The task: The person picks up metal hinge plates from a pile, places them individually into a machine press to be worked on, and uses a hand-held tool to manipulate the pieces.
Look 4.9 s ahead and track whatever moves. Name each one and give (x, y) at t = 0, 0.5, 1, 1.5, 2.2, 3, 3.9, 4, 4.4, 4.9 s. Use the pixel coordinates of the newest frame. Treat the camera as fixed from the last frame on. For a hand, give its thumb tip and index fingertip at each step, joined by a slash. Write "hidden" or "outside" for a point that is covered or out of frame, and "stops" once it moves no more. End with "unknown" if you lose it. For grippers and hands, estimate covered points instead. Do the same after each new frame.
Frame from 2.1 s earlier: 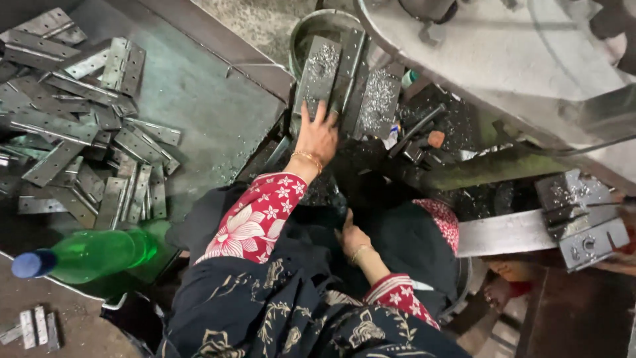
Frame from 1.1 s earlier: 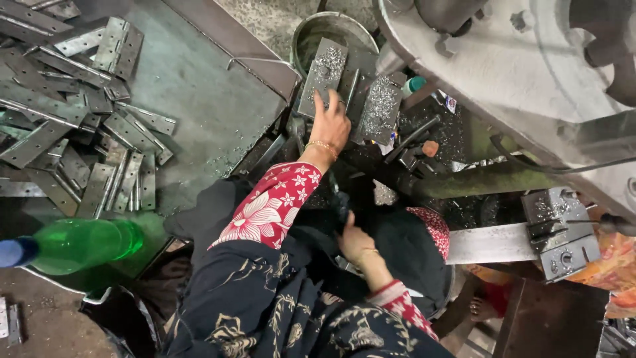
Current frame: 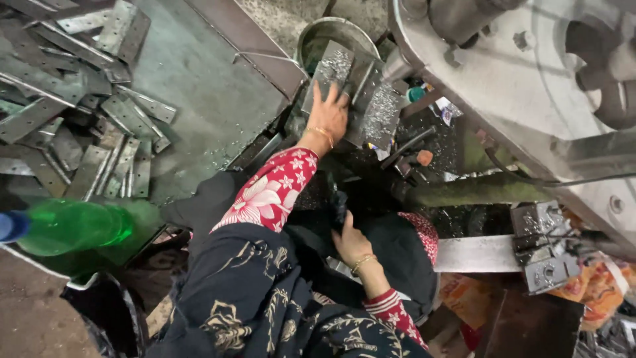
bent metal lever with black grip: (337, 197) (330, 197) (335, 191) (338, 189) (332, 180) (330, 197) (332, 197) (337, 190) (330, 192) (329, 196)
steel hinge: (364, 84) (364, 70) (348, 97) (355, 105) (356, 123) (355, 105) (357, 91) (360, 87) (364, 70) (362, 67)
left hand: (344, 116)/(342, 106) (349, 99)/(345, 93) (333, 135)/(329, 129) (339, 141)/(340, 132) (323, 108)/(330, 91) (338, 137)/(336, 129) (344, 123)/(341, 116) (347, 119)/(344, 113) (347, 117)/(344, 109) (345, 110)/(341, 101)
right hand: (332, 235)/(349, 212) (324, 234)/(343, 213) (333, 226)/(349, 204) (339, 219)/(355, 200) (373, 150)/(381, 137) (323, 215)/(336, 200) (326, 216)/(339, 199) (333, 216)/(345, 197) (323, 211)/(335, 196) (324, 215)/(335, 197)

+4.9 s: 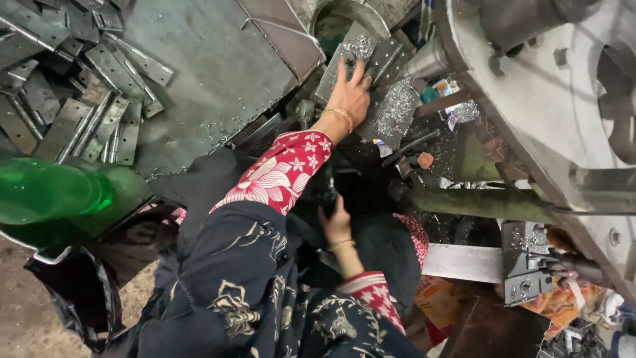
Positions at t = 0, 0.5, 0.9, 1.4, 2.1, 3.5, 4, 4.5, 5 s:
bent metal lever with black grip: (329, 187) (332, 178) (325, 167) (326, 166) (328, 165) (330, 175) (332, 175) (323, 178) (332, 177)
steel hinge: hidden hidden hidden hidden hidden (348, 94) (358, 97) (363, 88) (365, 93)
small bunch of steel hinges: (99, 129) (99, 129) (99, 129) (106, 106) (217, 94) (229, 103) stops
left hand: (364, 103)/(361, 93) (342, 79)/(344, 62) (159, 87)/(150, 70) (134, 119)/(98, 114) (220, 106)/(196, 84) (360, 149)/(370, 132) (342, 141)/(358, 118) (344, 125)/(351, 117) (344, 126)/(345, 114)
right hand: (321, 205)/(335, 190) (323, 201)/(335, 185) (327, 201)/(338, 191) (326, 200)/(338, 190) (325, 196)/(337, 187) (326, 196)/(342, 179) (326, 198)/(343, 179) (315, 198)/(329, 183) (325, 202)/(339, 186)

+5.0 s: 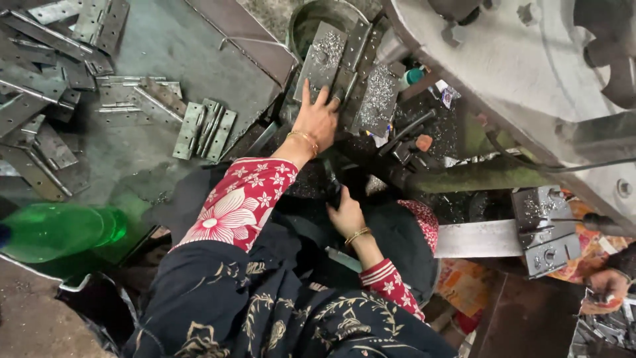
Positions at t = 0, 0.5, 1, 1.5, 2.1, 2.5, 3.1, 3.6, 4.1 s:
steel hinge: (347, 89) (351, 86) (356, 83) (352, 78) (351, 77) (357, 72) (361, 61) (365, 49) (351, 61)
left hand: (331, 127)/(331, 115) (334, 125)/(332, 115) (336, 120)/(334, 109) (338, 110)/(334, 102) (340, 114)/(335, 104) (344, 108)/(340, 101) (342, 103)/(339, 94) (345, 86)/(340, 78) (334, 100)/(331, 93)

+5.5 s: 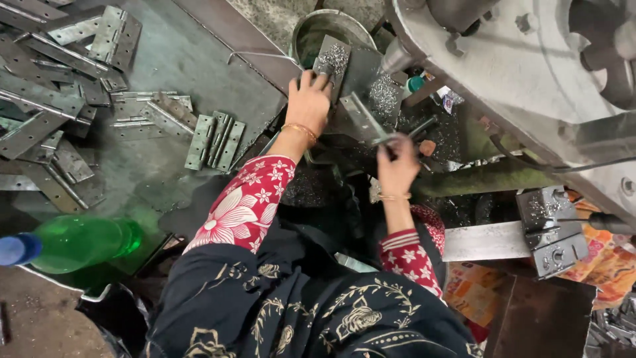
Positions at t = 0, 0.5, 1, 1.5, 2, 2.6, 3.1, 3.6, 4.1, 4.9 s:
bent metal lever with black grip: (338, 175) (341, 182) (331, 197) (336, 197) (343, 194) (338, 194) (332, 197) (330, 185) stops
steel hinge: (364, 119) (349, 104) (352, 100) (352, 92) (356, 82) (363, 78) (365, 67) (353, 65) stops
left hand: (329, 106)/(334, 88) (331, 140)/(332, 130) (333, 138)/(333, 129) (342, 125)/(339, 118) (343, 116)/(341, 110) (345, 125)/(344, 115) (345, 107)/(343, 99) (226, 111)/(219, 103) (217, 128)/(205, 116) (220, 114)/(219, 108)
right hand: (381, 146)/(390, 138) (345, 199)/(355, 178) (326, 231)/(346, 210) (332, 232)/(351, 211) (341, 233)/(358, 208) (336, 232)/(354, 209) (327, 231)/(346, 210) (334, 222)/(349, 201) stops

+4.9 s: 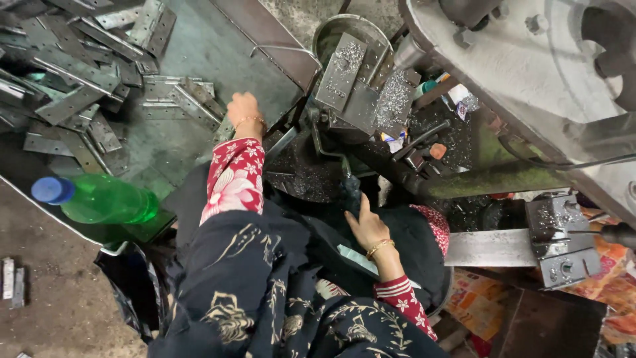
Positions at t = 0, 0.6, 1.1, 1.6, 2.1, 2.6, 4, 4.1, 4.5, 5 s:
bent metal lever with black grip: (347, 177) (354, 168) (350, 174) (346, 178) (343, 182) (347, 184) (342, 191) (341, 186) (345, 186) (337, 192)
steel hinge: (228, 127) (357, 124) (360, 124) (368, 120) (366, 98) (367, 96) (377, 85) (365, 84) stops
left hand: (249, 105)/(248, 99) (353, 108)/(348, 81) (361, 116)/(352, 88) (350, 152)/(352, 133) (347, 132)/(348, 124) (350, 123)/(347, 117) (348, 120)/(345, 112) (342, 120)/(340, 110) (351, 121)/(347, 112) (354, 123)/(348, 115)
right hand: (348, 214)/(365, 194) (351, 160)/(370, 139) (364, 157)/(359, 155) (374, 159)/(364, 153) (340, 217)/(357, 201) (344, 219)/(361, 194) (335, 225)/(353, 202) (339, 225)/(354, 201) (341, 220)/(359, 197) (329, 223)/(348, 203)

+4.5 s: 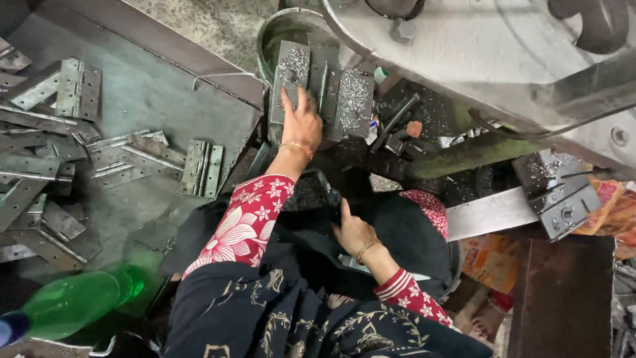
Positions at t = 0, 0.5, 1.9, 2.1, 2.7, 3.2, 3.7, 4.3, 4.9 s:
steel hinge: (324, 87) (321, 86) (327, 80) (326, 79) (326, 68) (324, 69) (330, 63) (311, 114) (317, 119)
left hand: (315, 126)/(309, 118) (319, 128)/(311, 121) (317, 123)/(311, 115) (315, 118)/(311, 109) (314, 103)/(309, 97) (314, 102)/(309, 94) (315, 97)/(312, 91) (302, 150)/(296, 143) (310, 129)/(313, 117)
right hand: (334, 225)/(346, 197) (325, 229)/(339, 203) (324, 232)/(338, 204) (324, 229)/(338, 202) (327, 232)/(340, 204) (333, 235)/(343, 204) (331, 230)/(344, 198) (323, 223)/(335, 193) (328, 210)/(343, 187)

